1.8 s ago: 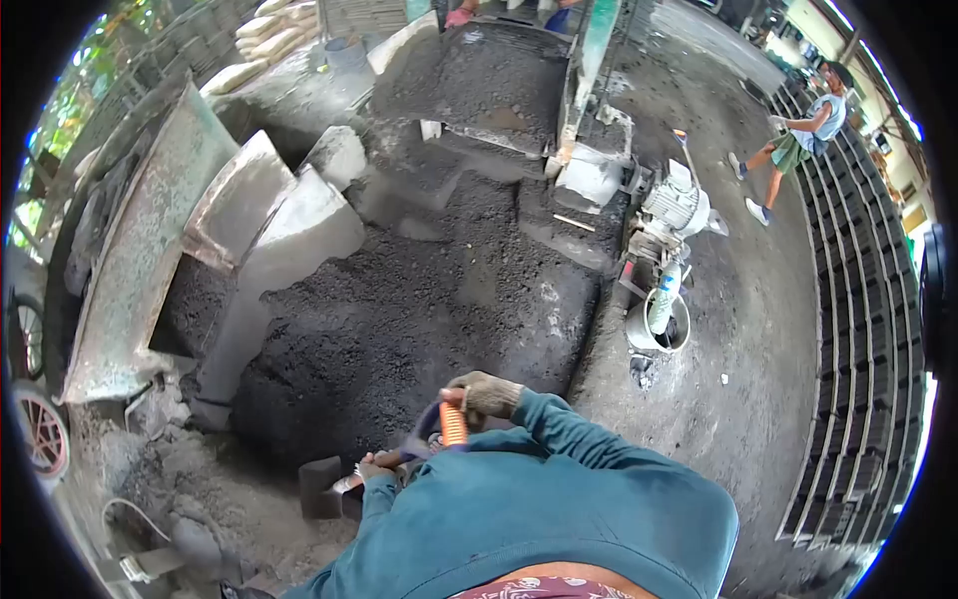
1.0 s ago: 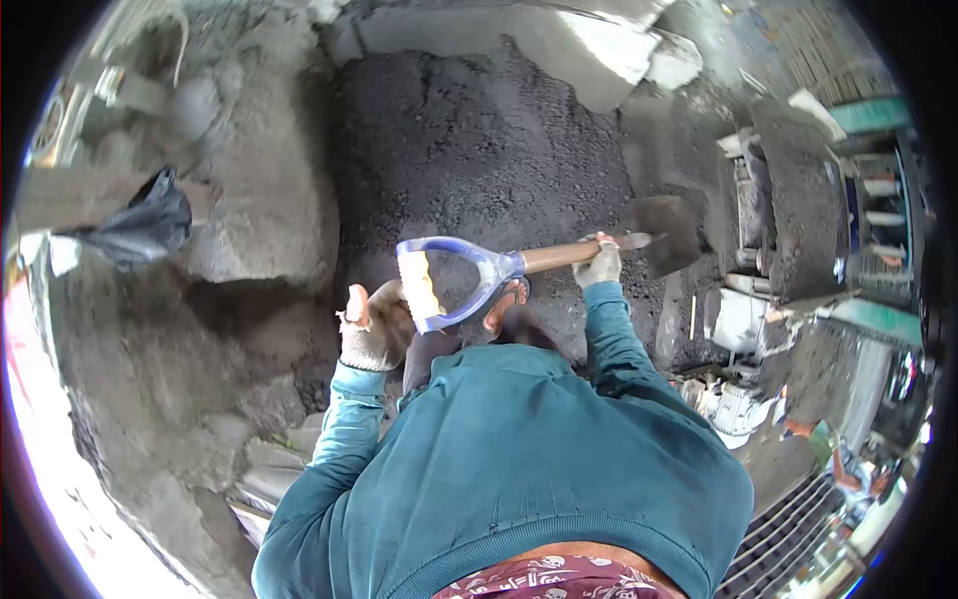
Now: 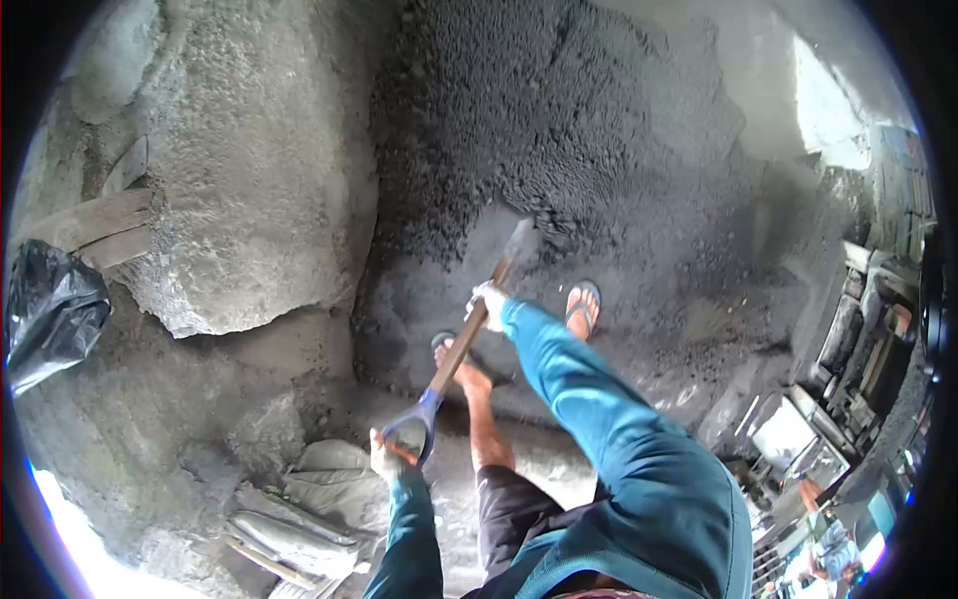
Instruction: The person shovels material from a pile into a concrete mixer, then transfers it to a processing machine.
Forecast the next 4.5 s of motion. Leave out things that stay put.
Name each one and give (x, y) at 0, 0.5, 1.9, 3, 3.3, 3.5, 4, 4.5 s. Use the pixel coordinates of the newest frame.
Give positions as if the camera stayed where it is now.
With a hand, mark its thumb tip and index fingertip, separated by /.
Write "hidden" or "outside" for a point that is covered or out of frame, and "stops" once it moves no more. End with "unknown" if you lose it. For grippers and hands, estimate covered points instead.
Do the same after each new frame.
wooden shovel with blue and orange handle: (476, 319) (621, 339) (448, 414) (883, 392) hidden hidden (653, 461) (411, 443)
left hand: (372, 435)/(381, 428) (424, 446)/(447, 455) (347, 528)/(333, 519) (581, 517)/(603, 468) unknown
right hand: (472, 286)/(473, 292) (615, 328)/(617, 328) (426, 419)/(429, 419) (910, 401)/(898, 418) unknown

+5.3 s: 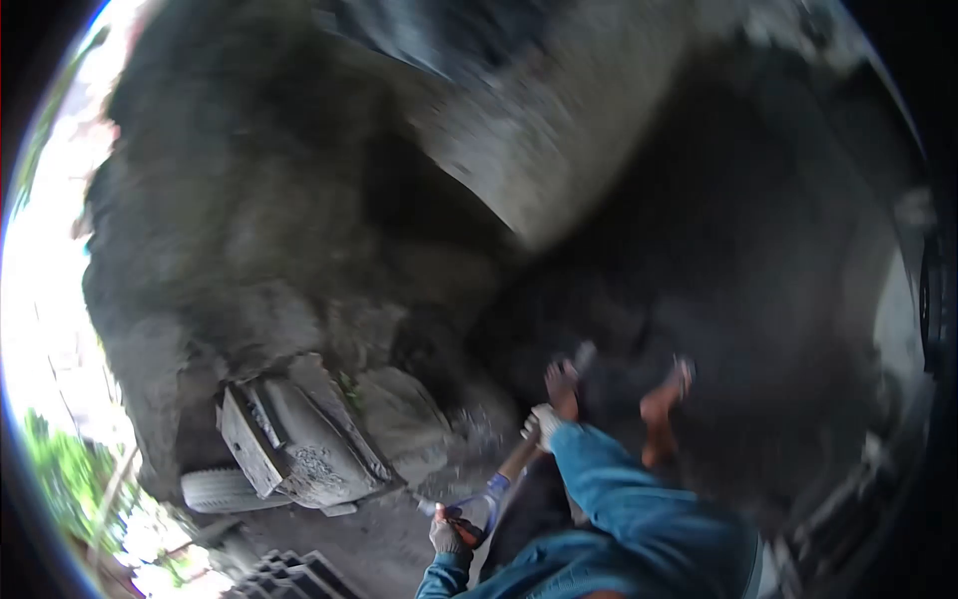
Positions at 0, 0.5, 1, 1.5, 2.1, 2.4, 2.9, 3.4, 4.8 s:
wooden shovel with blue and orange handle: (536, 437) (588, 339) (699, 417) hidden hidden hidden hidden hidden hidden
left hand: (436, 506)/(456, 513) (486, 407)/(496, 413) (529, 430)/(540, 432) unknown
right hand: (531, 408)/(536, 413) (581, 319)/(582, 324) (687, 400)/(687, 407) unknown

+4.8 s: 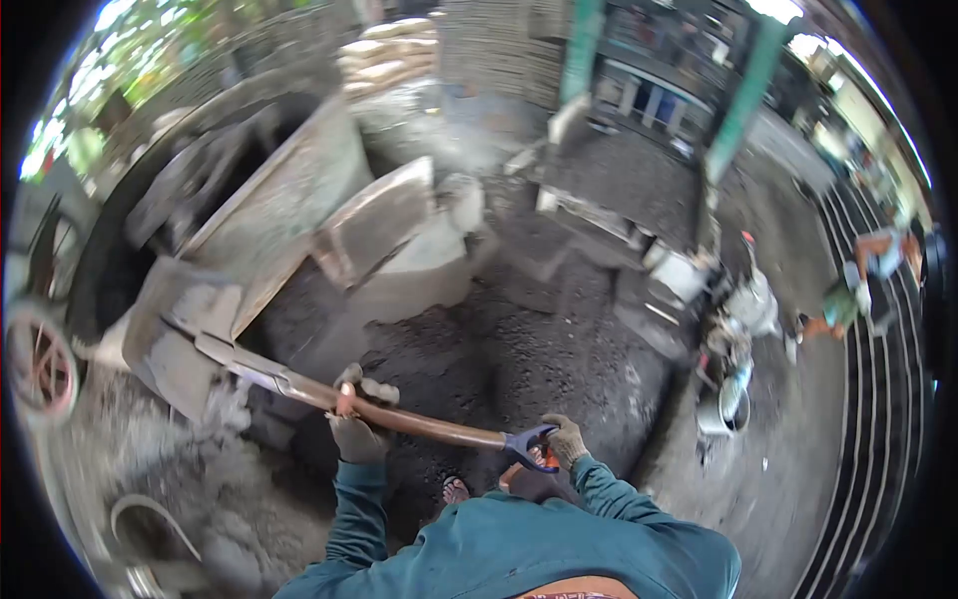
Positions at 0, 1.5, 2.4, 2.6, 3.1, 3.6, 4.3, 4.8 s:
wooden shovel with blue and orange handle: (337, 401) (652, 180) (674, 297) (677, 238) (687, 286) (677, 310) (700, 201) (675, 177)
left hand: (345, 384)/(355, 369) (658, 173)/(654, 178) (693, 285)/(691, 286) (686, 230)/(684, 232) (704, 254)/(707, 266) (696, 289)/(696, 297) (683, 204)/(713, 228) (657, 162)/(662, 167)
right hand: (547, 437)/(543, 420) (683, 269)/(688, 280) (672, 478)/(662, 476) (687, 370)/(681, 372) (699, 475)/(696, 475) (672, 506)/(670, 505) (893, 188)/(897, 179) (778, 257)/(787, 251)

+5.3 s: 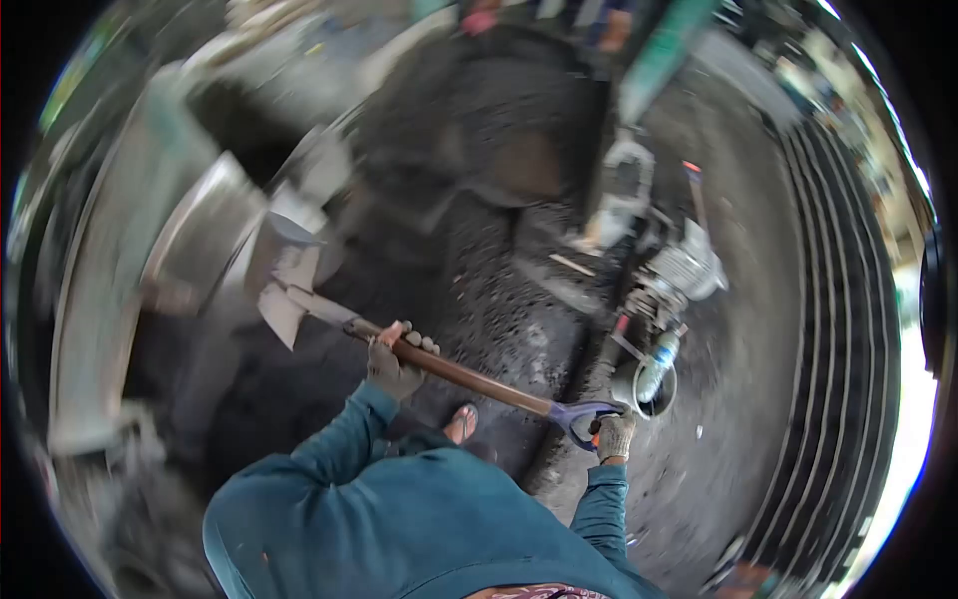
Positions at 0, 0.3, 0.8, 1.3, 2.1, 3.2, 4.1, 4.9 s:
wooden shovel with blue and orange handle: (412, 355) (353, 450) (295, 538) (289, 516) (389, 565) (317, 459) (242, 442) (312, 501)
left hand: (400, 325)/(404, 329) (332, 434)/(337, 440) (303, 499)/(309, 503) (269, 597)/(279, 578) outside (338, 580)/(352, 572) (280, 554)/(293, 552) (338, 589)/(344, 581)
right hand: (608, 414)/(608, 404) (504, 386)/(498, 362) (290, 595)/(286, 559) (261, 486)/(264, 486) (380, 571)/(380, 573) (300, 445)/(301, 444) (227, 417)/(227, 414) (305, 489)/(307, 489)

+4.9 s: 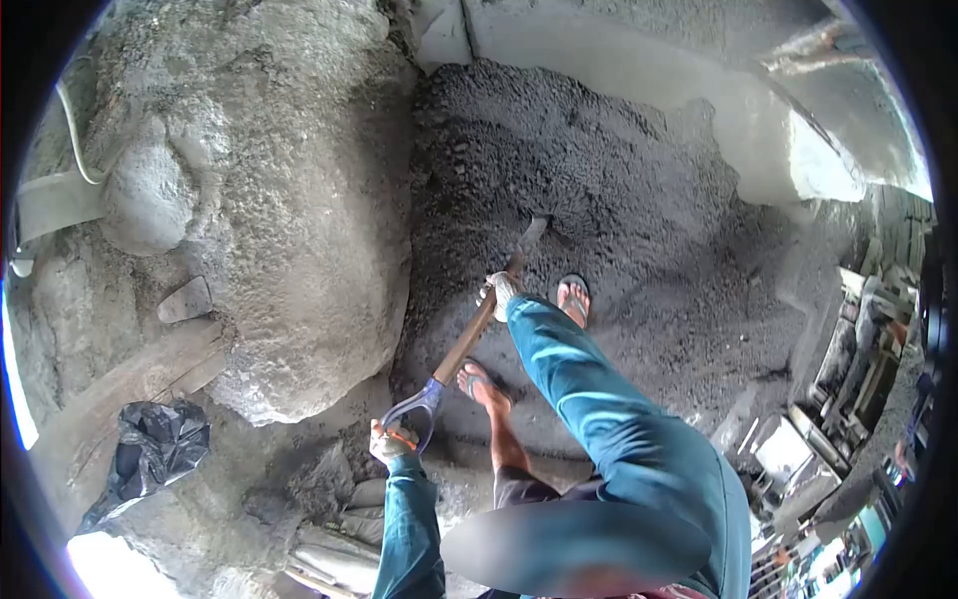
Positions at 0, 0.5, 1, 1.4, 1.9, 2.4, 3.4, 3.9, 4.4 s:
wooden shovel with blue and orange handle: (486, 308) (642, 366) hidden hidden (517, 424) (409, 461) (788, 446) hidden (835, 566)
left hand: (367, 421)/(388, 422) (413, 405)/(434, 419) unknown
right hand: (488, 276)/(490, 278) (661, 337)/(663, 338) unknown

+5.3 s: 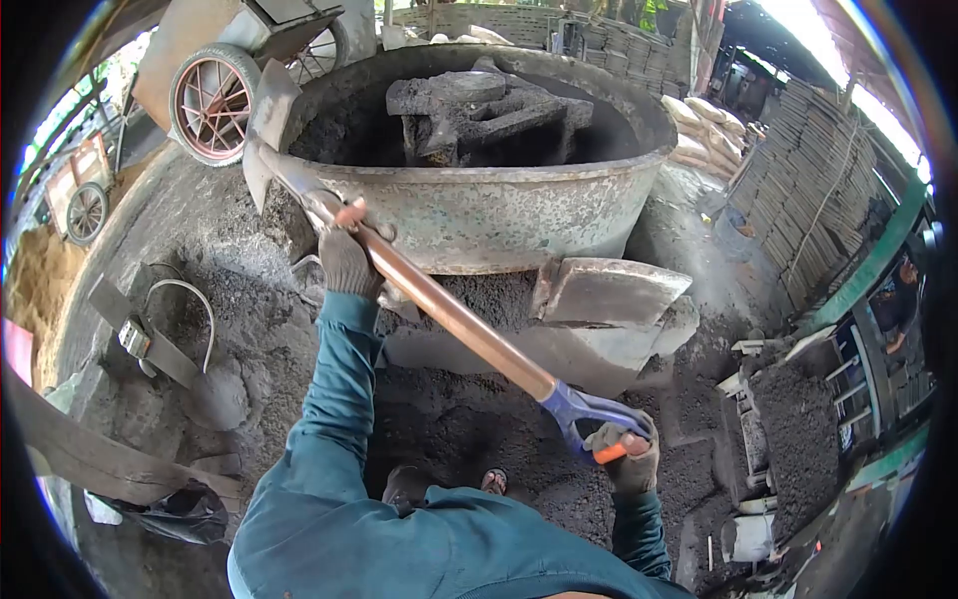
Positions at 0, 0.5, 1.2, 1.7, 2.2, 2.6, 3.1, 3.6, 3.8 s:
wooden shovel with blue and orange handle: (404, 276) (382, 125) (321, 119) (296, 86) (336, 119) (270, 68) (320, 95) (318, 67) (336, 92)
left hand: (357, 201)/(361, 196) (360, 157)/(356, 155) (348, 154)/(344, 154) (338, 154)/(335, 160) (323, 139)/(318, 147) (319, 141)/(315, 148) (319, 142)/(318, 149) (321, 156)/(316, 155) (318, 158)/(314, 158)
right hand: (622, 438)/(616, 433) (533, 175)/(533, 180) (354, 115)/(358, 116) (333, 35)/(335, 39) (385, 104)/(387, 109) (298, 36)/(303, 30) (345, 68)/(347, 75) (319, 42)/(330, 40) (343, 90)/(345, 87)

